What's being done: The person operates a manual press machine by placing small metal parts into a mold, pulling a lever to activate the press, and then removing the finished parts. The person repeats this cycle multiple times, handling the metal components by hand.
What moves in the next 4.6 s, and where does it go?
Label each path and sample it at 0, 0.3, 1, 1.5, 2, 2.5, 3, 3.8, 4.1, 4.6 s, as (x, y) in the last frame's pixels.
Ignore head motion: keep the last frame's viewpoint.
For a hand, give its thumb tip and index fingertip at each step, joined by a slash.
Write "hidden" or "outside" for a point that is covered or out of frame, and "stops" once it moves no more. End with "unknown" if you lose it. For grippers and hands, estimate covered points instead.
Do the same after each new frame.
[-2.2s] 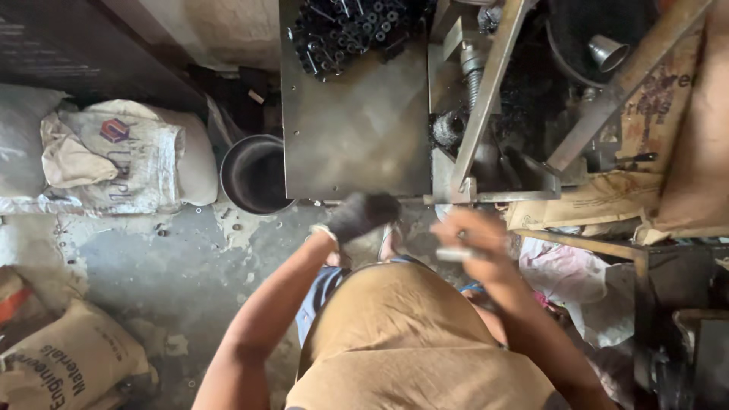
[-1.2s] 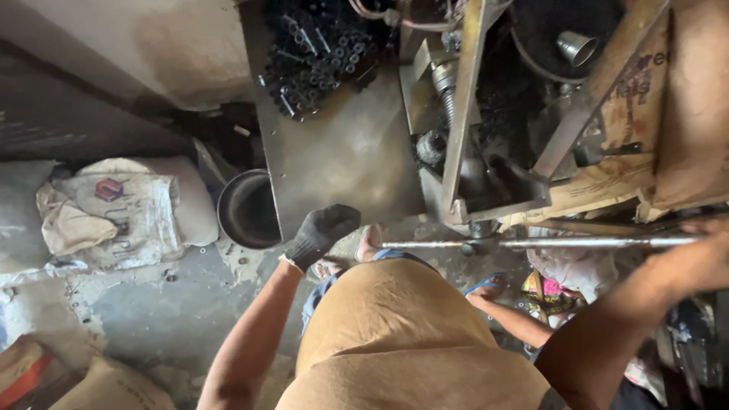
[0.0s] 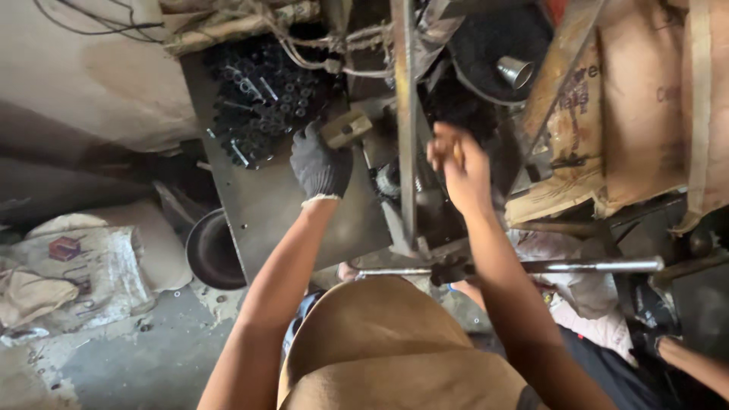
brass-colored mold block: (345, 129) (296, 204) (294, 233) (322, 223) (292, 237) (267, 249) (268, 245) (278, 241) (274, 243) (263, 244)
square mold plate with round cavities: hidden hidden hidden hidden (313, 216) (313, 216) (313, 216) (313, 216) (311, 222) (287, 242)
left hand: (347, 144)/(318, 120) (303, 227)/(271, 200) (297, 223)/(291, 193) (341, 244)/(328, 187) (312, 261)/(280, 209) (289, 271)/(245, 220) (291, 269)/(247, 220) (295, 270)/(249, 218) (295, 268)/(249, 221) (282, 267)/(251, 213)
right hand: (441, 145)/(437, 131) (428, 217)/(429, 209) (431, 215)/(432, 213) (431, 210)/(434, 206) (425, 223)/(424, 217) (276, 249)/(287, 233) (291, 234)/(295, 227) (324, 193)/(322, 171) (347, 221)/(306, 194) (299, 262)/(271, 219)

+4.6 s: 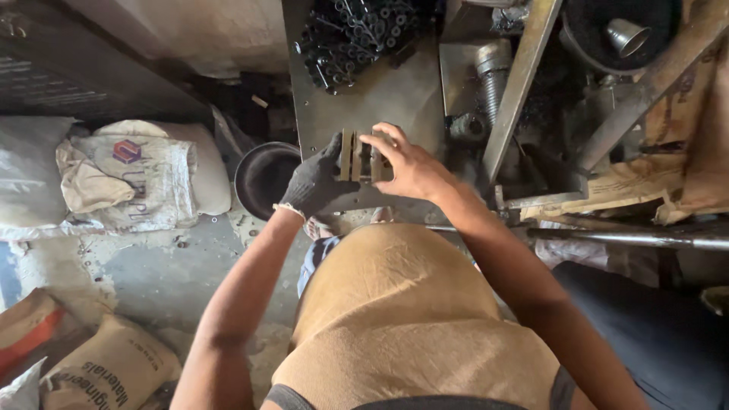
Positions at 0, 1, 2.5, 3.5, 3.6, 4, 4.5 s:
long steel screw-clamp handle bar: (541, 235) (541, 235) (541, 235) (498, 234) (469, 235) (506, 226) (504, 232)
brass-colored mold block: (353, 158) (449, 66) (467, 37) stops
left hand: (359, 189)/(340, 129) (454, 86)/(428, 62) (475, 50)/(456, 51) (334, 181)/(333, 165) (333, 186)/(333, 171) (348, 196)/(354, 184) (400, 248)/(398, 228)
right hand: (379, 187)/(365, 135) (532, 160)/(542, 146) (536, 164)/(542, 160) (528, 230)/(566, 218) (472, 229)/(479, 219) (546, 231)/(519, 251) (699, 212)/(705, 209)

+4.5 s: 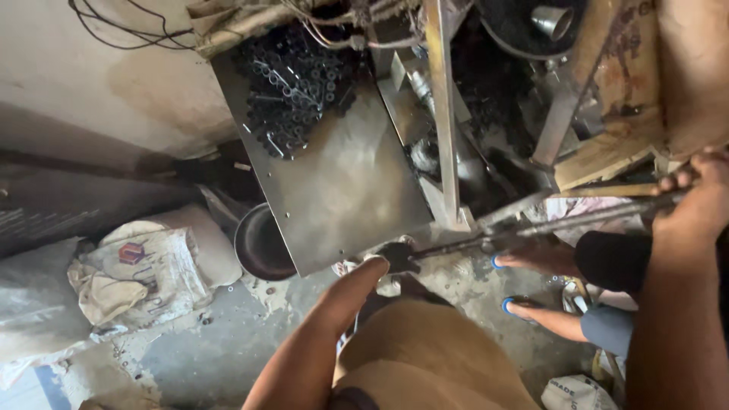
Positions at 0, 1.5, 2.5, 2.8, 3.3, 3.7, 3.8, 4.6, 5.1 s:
long steel screw-clamp handle bar: (513, 233) (473, 224) (477, 233) (481, 233) (487, 233) (490, 238) (490, 237) (491, 236) (489, 232)
black-knobbed control lever: hidden (623, 105) (598, 75) (598, 73) (598, 71) (598, 71) (598, 72) (605, 70) (606, 73)
left hand: (419, 272)/(412, 252) (414, 261)/(411, 261) (434, 275)/(419, 276) (440, 274)/(422, 277) (443, 271)/(425, 278) (445, 275)/(431, 283) (446, 275)/(431, 283) (445, 273)/(430, 281) (440, 271)/(423, 275)
right hand: (700, 163)/(705, 159) (648, 107)/(649, 99) (593, 71)/(589, 67) (593, 70)/(589, 67) (593, 69)/(588, 67) (592, 67)/(588, 63) (593, 66)/(588, 62) (599, 68)/(596, 60) (603, 67)/(598, 60)

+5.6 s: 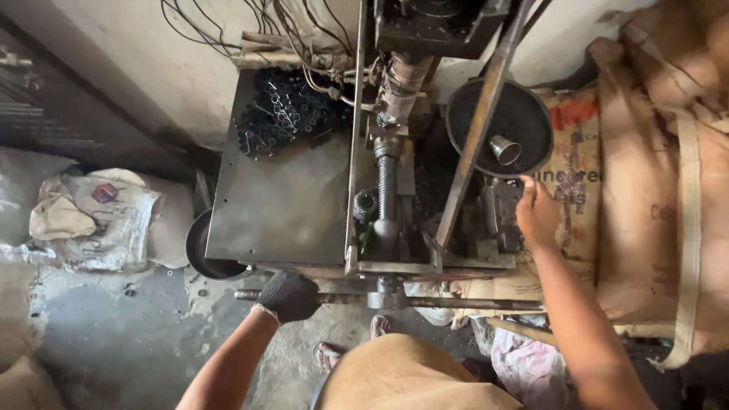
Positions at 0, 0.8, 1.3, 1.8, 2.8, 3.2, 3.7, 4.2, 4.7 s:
long steel screw-clamp handle bar: (390, 300) (387, 285) (387, 282) (395, 291) (402, 290) (396, 294) (396, 304) (398, 299) (400, 294)
small steel cup: (505, 149) (505, 149) (505, 149) (505, 149) (505, 149) (515, 134) (498, 95) (500, 125) (544, 94)
black-knobbed control lever: (522, 213) (526, 235) (531, 236) hidden hidden hidden hidden hidden hidden
left hand: (315, 300)/(305, 303) (317, 286)/(309, 282) (318, 284)/(308, 281) (297, 290)/(285, 289) (301, 287)/(290, 285) (302, 290)/(289, 288) (298, 294)/(285, 293) (298, 291)/(288, 289) (300, 289)/(289, 285)
right hand: (529, 183)/(523, 178) (525, 228)/(523, 221) (531, 238)/(525, 222) (537, 241)/(529, 233) (542, 229)/(541, 224) (507, 147)/(521, 148) (509, 109)/(505, 113) (512, 127)/(503, 132) (537, 108)/(544, 104)

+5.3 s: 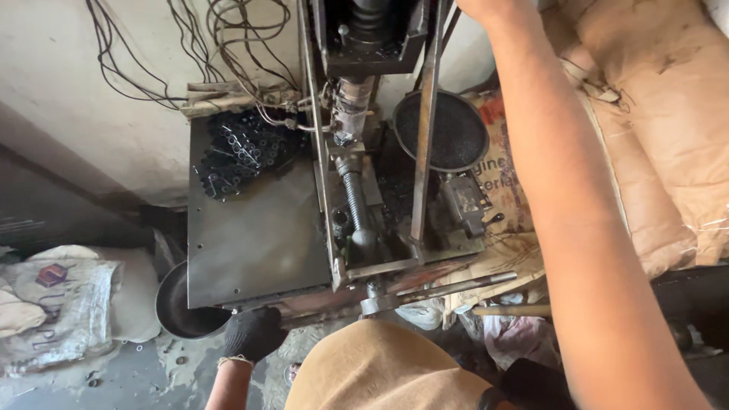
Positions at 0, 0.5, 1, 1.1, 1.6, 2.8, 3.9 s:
small steel cup: hidden hidden (497, 1) (488, 100) (456, 150) stops
black-knobbed control lever: (494, 219) (494, 219) (494, 219) (494, 219) (491, 198) (486, 181) (497, 227)

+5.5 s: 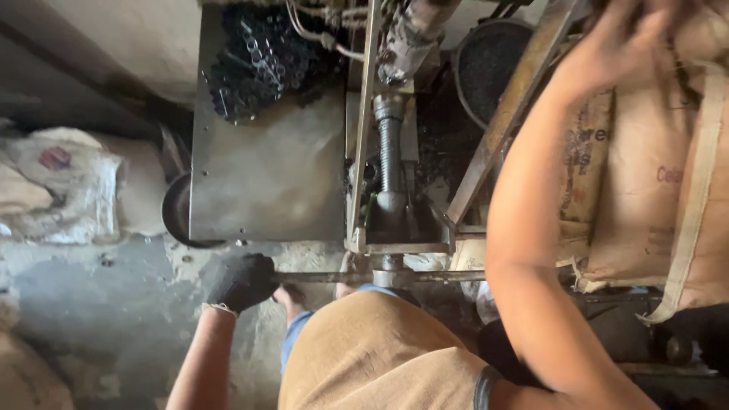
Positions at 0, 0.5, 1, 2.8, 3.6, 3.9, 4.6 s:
long steel screw-clamp handle bar: (394, 277) (397, 266) (425, 273) hidden (411, 302) stops
brass-colored mold block: (393, 89) (393, 89) (393, 89) (393, 89) (356, 95) (317, 126) (257, 194)
left hand: (274, 280)/(265, 276) (273, 278)/(260, 277) (281, 278)/(268, 279) (270, 219)/(278, 209) (362, 98)/(334, 78) (308, 139)/(287, 106) (263, 213)/(237, 164)

